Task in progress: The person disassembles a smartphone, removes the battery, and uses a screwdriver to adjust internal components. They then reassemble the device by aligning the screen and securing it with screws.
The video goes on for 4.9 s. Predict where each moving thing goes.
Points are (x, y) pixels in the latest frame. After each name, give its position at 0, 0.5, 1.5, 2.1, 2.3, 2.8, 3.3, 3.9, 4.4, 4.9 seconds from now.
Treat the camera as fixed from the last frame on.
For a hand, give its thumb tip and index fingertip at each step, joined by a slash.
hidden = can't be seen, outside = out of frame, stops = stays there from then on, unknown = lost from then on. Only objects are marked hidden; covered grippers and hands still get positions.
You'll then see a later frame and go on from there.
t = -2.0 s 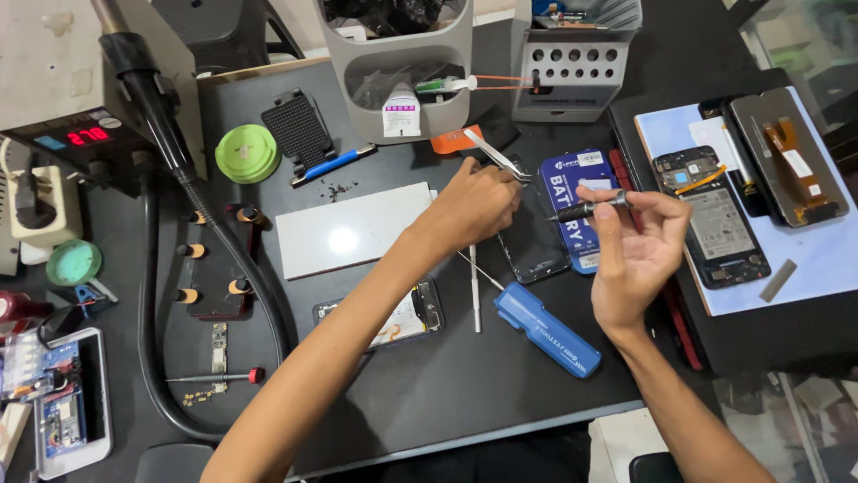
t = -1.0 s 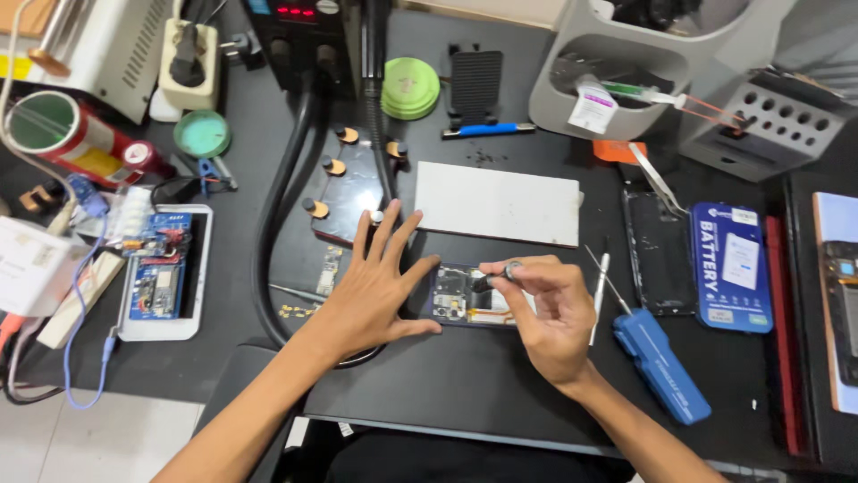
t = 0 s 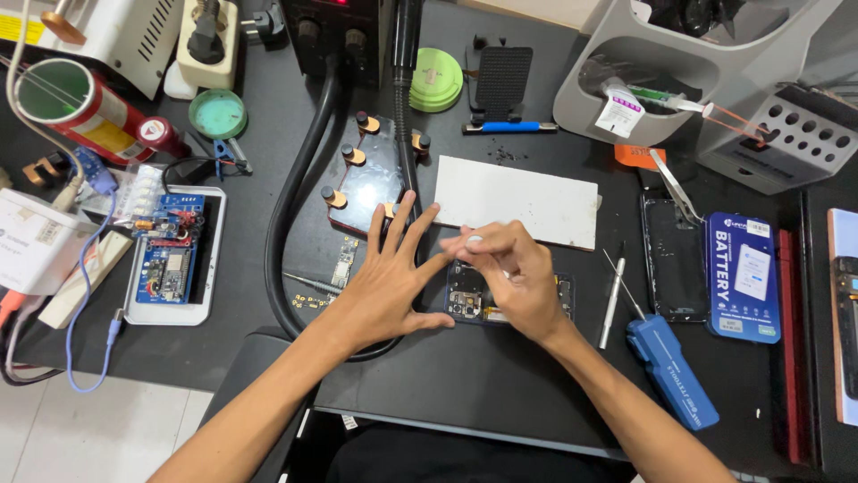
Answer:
black precision screwdriver: (471, 248) (470, 254) (468, 250) (475, 252) (486, 253) (664, 266) outside (853, 316) (566, 310) (488, 295)
left hand: (449, 328)/(450, 255) (452, 330)/(452, 256) (455, 296)/(445, 259) (451, 283)/(448, 257) (457, 282)/(452, 261) (505, 274)/(499, 262) (647, 266)/(672, 253) (532, 307)/(525, 263) (458, 345)/(456, 264) (452, 340)/(445, 259)
right hand: (467, 255)/(476, 248) (459, 267)/(477, 246) (466, 254)/(479, 244) (479, 257)/(484, 243) (485, 258)/(493, 245) (642, 260)/(671, 248) (851, 308)/outside (782, 310)/(825, 314) (551, 314)/(576, 300) (500, 302)/(516, 292)

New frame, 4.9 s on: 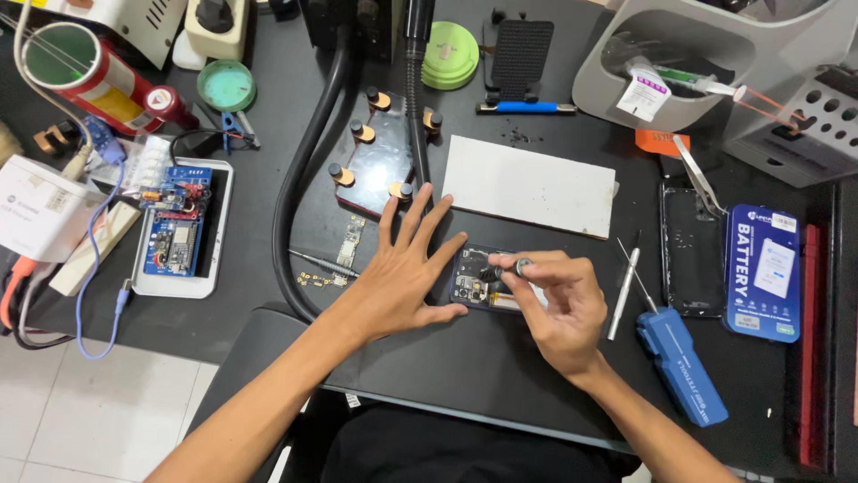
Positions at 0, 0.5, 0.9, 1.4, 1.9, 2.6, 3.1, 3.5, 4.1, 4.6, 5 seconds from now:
black precision screwdriver: (503, 270) (558, 239) (642, 237) (783, 332) (780, 299) (760, 278) stops
blue-edged smartphone with open back: (512, 282) (514, 285) (518, 286) (539, 294) (564, 284) (575, 227) (564, 250) (565, 244) (554, 239) (592, 291) (631, 279)
left hand: (464, 318)/(460, 235) (453, 321)/(459, 246) (456, 321)/(462, 245) (524, 348)/(551, 266) (560, 322)/(589, 270) (543, 199)/(572, 177) (575, 244)/(578, 203) (575, 240)/(575, 200) (561, 202)/(593, 212) (550, 224)/(613, 294) (603, 302)/(539, 285)
right hand: (514, 281)/(531, 271) (572, 246)/(605, 241) (666, 232)/(709, 232) (791, 301)/(804, 287) (787, 247)/(793, 240) (573, 318)/(587, 300) (553, 350)/(576, 299) (561, 354)/(578, 289) (575, 371)/(599, 288) (601, 346)/(624, 303) (668, 301)/(681, 296)

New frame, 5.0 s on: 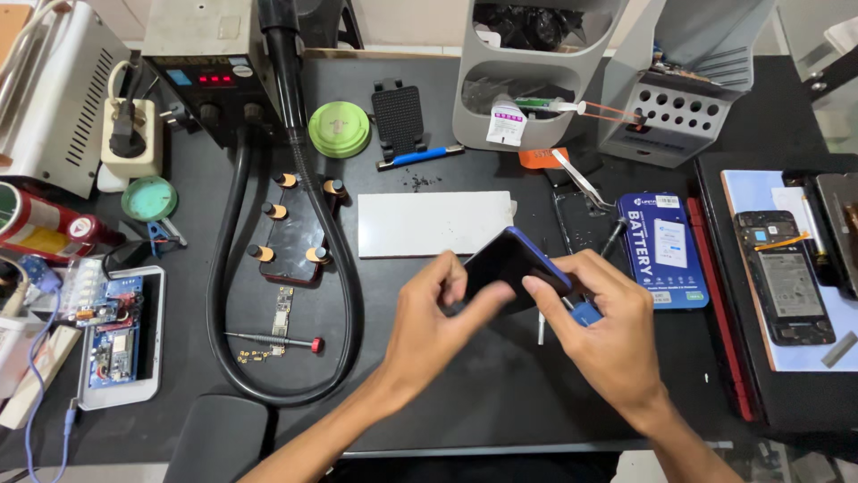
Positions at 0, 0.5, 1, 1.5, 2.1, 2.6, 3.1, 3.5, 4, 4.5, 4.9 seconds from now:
blue-edged smartphone with open back: (509, 272) (480, 303) (467, 314) (460, 311) (438, 299) (427, 296) (420, 311) (413, 311) (417, 312) (411, 311) (407, 299)
left hand: (499, 299)/(446, 299) (487, 349)/(488, 270) (462, 356)/(496, 287) (453, 357)/(488, 286) (433, 344)/(472, 271) (427, 336)/(464, 264) (433, 309)/(448, 275) (425, 344)/(441, 277) (426, 345)/(445, 280) (426, 352)/(441, 276) (427, 345)/(435, 259)
right hand: (530, 284)/(542, 276) (524, 348)/(512, 299) (531, 336)/(514, 326) (527, 327)/(508, 320) (514, 310)/(501, 315) (501, 298)/(494, 305) (489, 306)/(500, 301) (498, 292)/(495, 278) (496, 291)/(486, 280) (489, 290)/(481, 280) (503, 271)/(489, 265)

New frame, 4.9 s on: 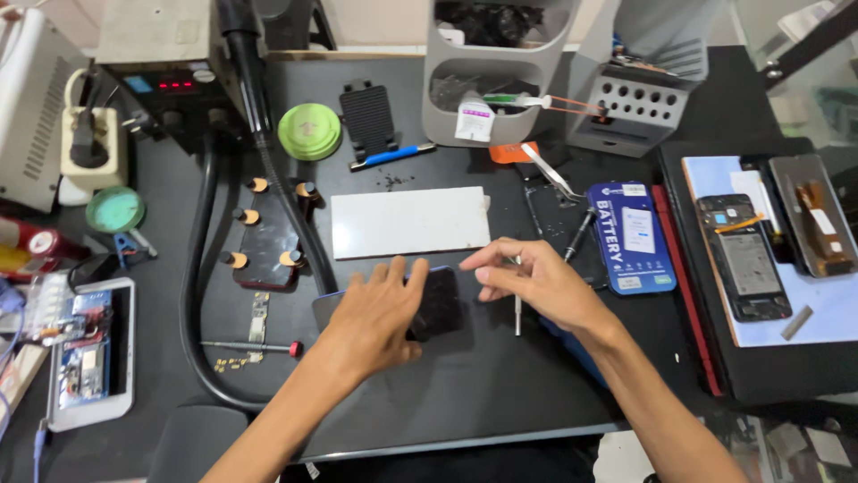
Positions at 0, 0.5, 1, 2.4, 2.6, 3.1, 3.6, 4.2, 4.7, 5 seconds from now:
blue-edged smartphone with open back: (389, 309) (418, 304) (443, 299) (431, 323) stops
left hand: (411, 354)/(414, 267) (434, 351)/(439, 256) (451, 339)/(463, 260) (474, 304)/(466, 290) (467, 291)/(465, 288) (463, 292)/(459, 289) (469, 297)/(459, 294) (470, 298)/(467, 303) (465, 296)/(474, 286) (465, 299)/(461, 295)
right hand: (481, 275)/(468, 270) (568, 210)/(570, 203) (533, 277)/(527, 261) (482, 288)/(489, 269) (482, 285)/(490, 266) (480, 288)/(488, 265) (475, 292)/(484, 268) (481, 292)/(480, 268) (483, 287)/(495, 257) (474, 293)/(494, 265)

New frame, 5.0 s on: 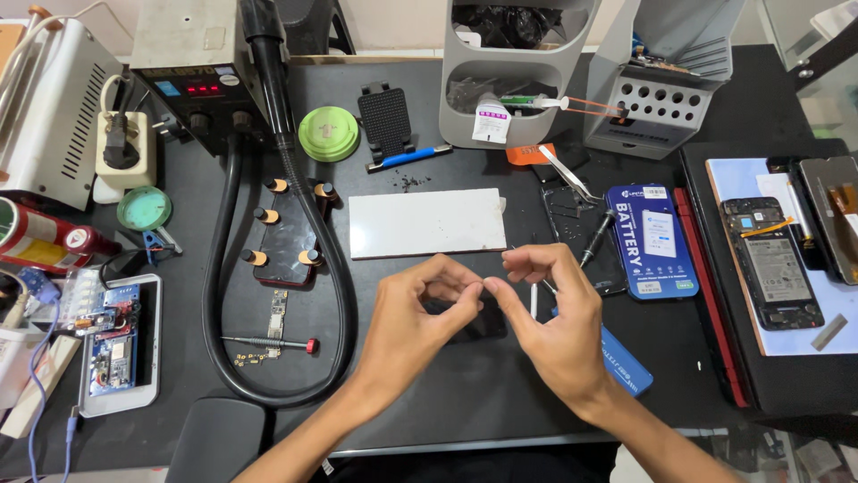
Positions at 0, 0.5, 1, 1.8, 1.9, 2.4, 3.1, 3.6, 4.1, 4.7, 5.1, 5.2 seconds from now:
blue electric glue remover with metal rod: (618, 358) (618, 358) (603, 328) (405, 357) (404, 368) (403, 387) (407, 387) (406, 388) stops
left hand: (481, 292)/(478, 288) (480, 308)/(474, 298) (501, 298)/(482, 327) (424, 378)/(413, 336) (422, 397)/(417, 346) (425, 421)/(424, 370) (427, 424)/(427, 373) (424, 423)/(424, 373) stops
right hand: (491, 286)/(511, 259) (503, 292)/(516, 265) (570, 339)/(592, 293) (507, 286)/(491, 295) (503, 291)/(484, 298) (506, 326)/(506, 335) (509, 337)/(513, 346) (509, 340)/(514, 349) (503, 333)/(507, 346) (493, 344)/(500, 355) stops

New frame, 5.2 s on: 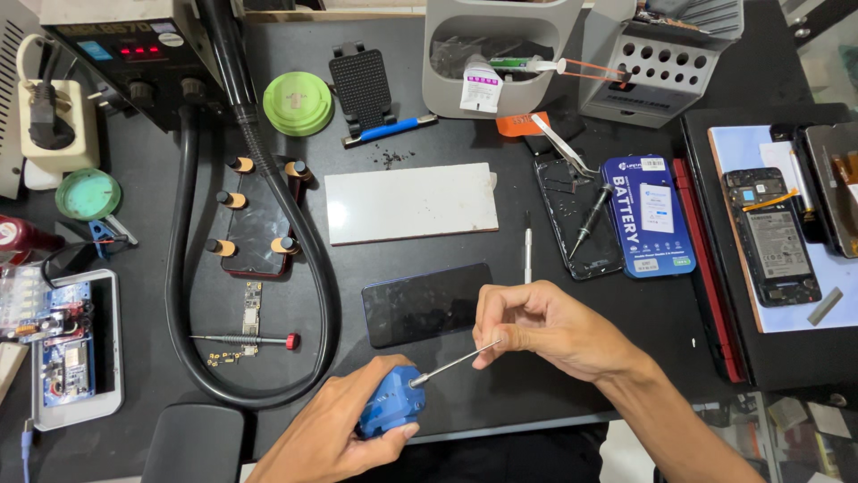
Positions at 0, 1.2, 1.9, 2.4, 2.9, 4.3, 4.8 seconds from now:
blue-edged smartphone with open back: (426, 305) (426, 305) (426, 305) (426, 305) (426, 305) (442, 254) (454, 264)
blue electric glue remover with metal rod: (390, 401) (389, 401) (386, 395) (395, 406) (394, 374) (596, 348) (596, 368)
left hand: (410, 434)/(412, 377) (409, 434)/(409, 379) (409, 424)/(405, 372) (415, 437)/(414, 378) (419, 391)/(405, 347) (449, 230)/(470, 196) (476, 311)/(499, 208)
right hand: (490, 336)/(494, 348) (489, 333)/(490, 344) (498, 317)/(506, 335) (606, 232)/(563, 291) (521, 302)/(530, 257) (541, 311)/(566, 250) (497, 267)/(494, 245)

